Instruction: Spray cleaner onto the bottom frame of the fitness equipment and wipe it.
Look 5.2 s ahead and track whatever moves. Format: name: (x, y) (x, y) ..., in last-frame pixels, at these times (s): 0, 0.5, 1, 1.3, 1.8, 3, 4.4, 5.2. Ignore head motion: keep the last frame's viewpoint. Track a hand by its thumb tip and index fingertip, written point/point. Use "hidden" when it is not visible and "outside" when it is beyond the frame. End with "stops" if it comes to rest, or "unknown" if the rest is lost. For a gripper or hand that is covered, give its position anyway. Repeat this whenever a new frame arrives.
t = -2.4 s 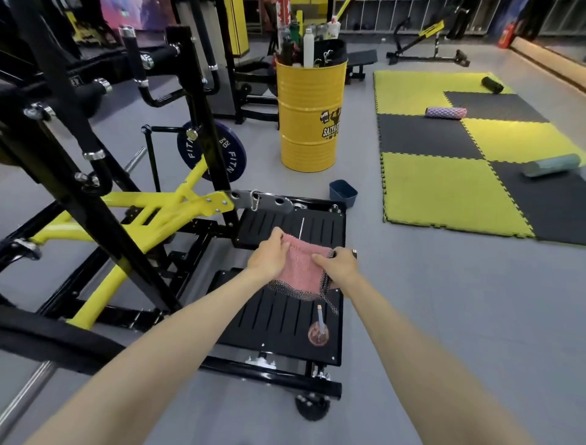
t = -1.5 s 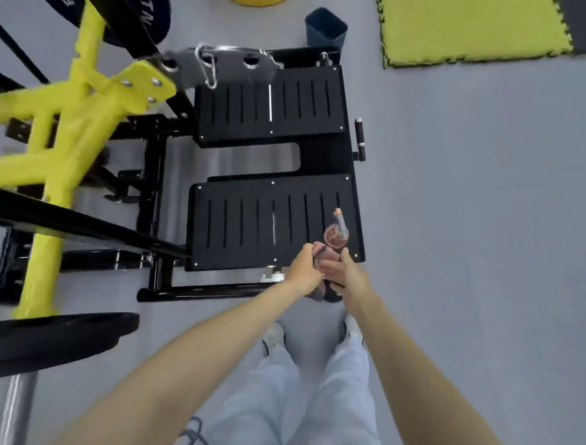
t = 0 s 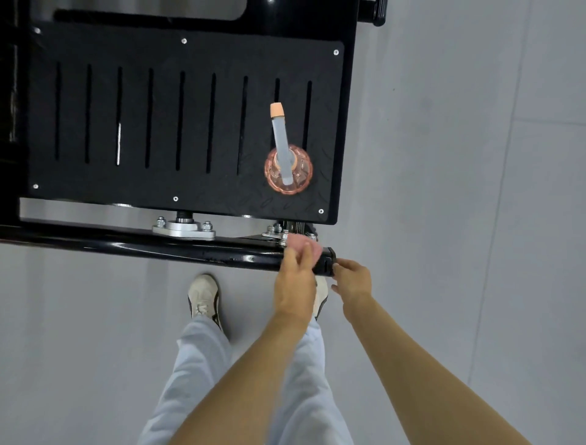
pink cleaning cloth with dark trim: (304, 246) (188, 242) (227, 248) (189, 240) (131, 234) (63, 232) outside outside
left hand: (325, 254)/(321, 258) (198, 249)/(201, 238) (216, 280)/(223, 234) (211, 246)/(210, 235) (114, 271)/(121, 238) (46, 264)/(60, 232) outside (4, 213)/(28, 200)
right hand: (334, 270)/(327, 263) (320, 273)/(326, 246) (310, 279)/(318, 243) (283, 279)/(289, 236) (208, 288)/(213, 243) (95, 250)/(109, 228) (107, 245)/(101, 219) (103, 247)/(98, 219)

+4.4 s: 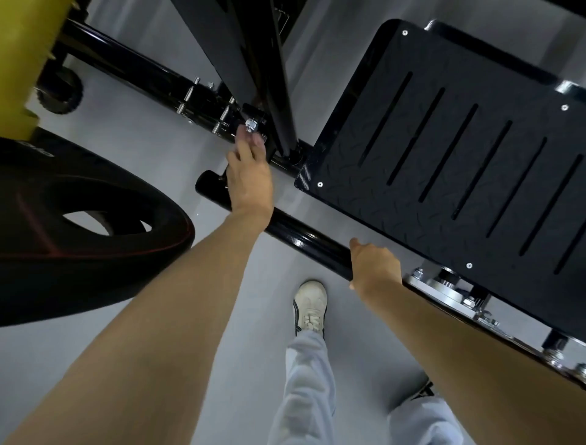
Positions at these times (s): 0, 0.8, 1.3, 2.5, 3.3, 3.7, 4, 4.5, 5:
pink cleaning cloth with dark trim: (251, 142) (254, 162) (261, 144) (356, 103) (279, 193) (268, 200) (227, 177) (261, 199) (307, 220)
left hand: (247, 176)/(245, 133) (257, 189)/(271, 182) (262, 178)/(280, 172) (331, 110)/(352, 86) (270, 219)/(285, 204) (296, 215)/(285, 205) (222, 201)/(216, 173) (265, 214)/(283, 194) (347, 229)/(341, 234)
right hand: (362, 276)/(359, 243) (360, 278)/(358, 242) (361, 277)/(360, 244) (358, 276)/(356, 242) (364, 276)/(363, 244) (363, 275)/(363, 247) (357, 276)/(362, 250) (359, 273)/(359, 246) (374, 294)/(394, 276)

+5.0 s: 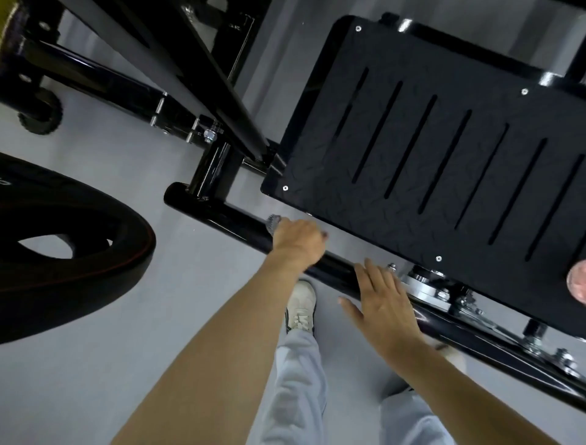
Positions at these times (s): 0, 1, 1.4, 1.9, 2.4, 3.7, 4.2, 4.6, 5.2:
pink cleaning cloth with dark trim: (277, 224) (396, 291) (221, 206) (219, 234) (177, 217) (346, 296) (386, 320) (526, 392) (477, 313)
left hand: (317, 230)/(314, 235) (398, 323)/(422, 304) (215, 242)/(221, 203) (220, 240)/(225, 224) (169, 212)/(185, 204) (315, 272)/(336, 266) (365, 298)/(372, 289) (502, 361)/(515, 365) (479, 327)/(467, 314)
right hand: (345, 294)/(367, 275) (442, 333)/(441, 304) (369, 305)/(374, 273) (340, 282)/(355, 274) (339, 284)/(354, 273) (464, 334)/(481, 309) (543, 375)/(551, 347) outside outside

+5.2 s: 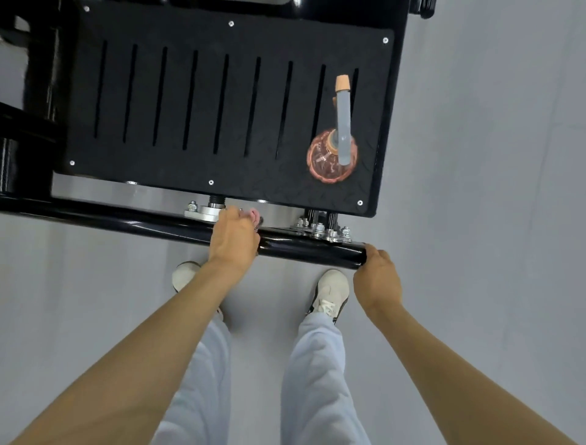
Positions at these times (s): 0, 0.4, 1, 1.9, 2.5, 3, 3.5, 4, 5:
pink cleaning cloth with dark trim: (251, 217) (274, 233) (387, 253) (372, 249) (370, 247) (342, 269) (246, 250) (187, 231) (313, 130)
left hand: (250, 227)/(248, 222) (313, 225)/(309, 223) (359, 260)/(376, 249) (379, 285)/(374, 288) (367, 280)/(364, 274) (315, 278)/(324, 270) (224, 259)/(233, 255) (175, 261)/(182, 257) (306, 136)/(308, 136)
right hand: (373, 268)/(364, 243) (379, 276)/(368, 241) (378, 290)/(365, 271) (380, 295)/(370, 273) (402, 289)/(383, 286) (395, 259)/(368, 255) (344, 265)/(333, 266) (306, 264)/(295, 264) (330, 156)/(345, 145)

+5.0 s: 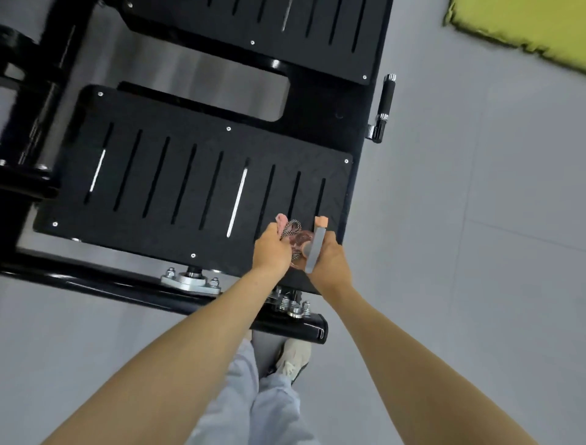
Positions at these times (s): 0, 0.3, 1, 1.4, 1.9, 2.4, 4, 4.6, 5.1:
pink cleaning cloth with dark trim: (287, 228) (286, 224) (344, 233) (438, 184) (434, 114) (445, 107) (399, 166) (406, 152) (415, 152)
pink spray bottle: (305, 248) (301, 244) (391, 229) (492, 170) (481, 86) (466, 70) (413, 138) (424, 113) (429, 105)
left hand: (282, 234)/(283, 232) (273, 236)/(286, 231) (355, 237)/(347, 233) (449, 176)/(433, 173) (435, 93)/(433, 97) (436, 89)/(437, 85) (386, 150)/(397, 148) (401, 143)/(408, 138) (406, 144)/(418, 140)
right hand: (299, 252)/(311, 243) (291, 236)/(306, 225) (391, 227)/(410, 225) (506, 146)/(512, 121) (494, 46)/(496, 62) (466, 41)/(446, 22) (409, 126)/(408, 122) (419, 107)/(422, 104) (426, 103)/(424, 101)

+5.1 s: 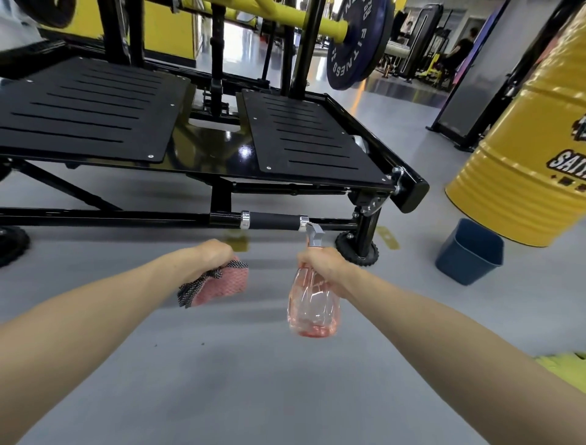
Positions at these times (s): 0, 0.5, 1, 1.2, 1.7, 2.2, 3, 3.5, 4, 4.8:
pink cleaning cloth with dark trim: (215, 283) (195, 275) (174, 266) (171, 266) (220, 290) (256, 291) (297, 261) (289, 221) (288, 208) (295, 206)
pink spray bottle: (314, 297) (284, 304) (254, 309) (251, 303) (308, 302) (311, 300) (316, 301) stops
left hand: (223, 262)/(231, 269) (201, 255)/(210, 264) (185, 246)/(206, 253) (179, 245)/(201, 253) (230, 272)/(234, 280) (270, 283)/(267, 276) (302, 253)/(297, 251) (301, 226)/(306, 224) (314, 229)/(311, 229) (300, 209)/(296, 209)
right hand: (300, 269)/(300, 264) (269, 271)/(272, 264) (235, 274)/(237, 264) (236, 272)/(237, 263) (287, 281)/(302, 287) (307, 292)/(316, 289) (337, 256)/(345, 241) (322, 234)/(316, 226) (336, 230)/(332, 223) (310, 220)/(300, 222)

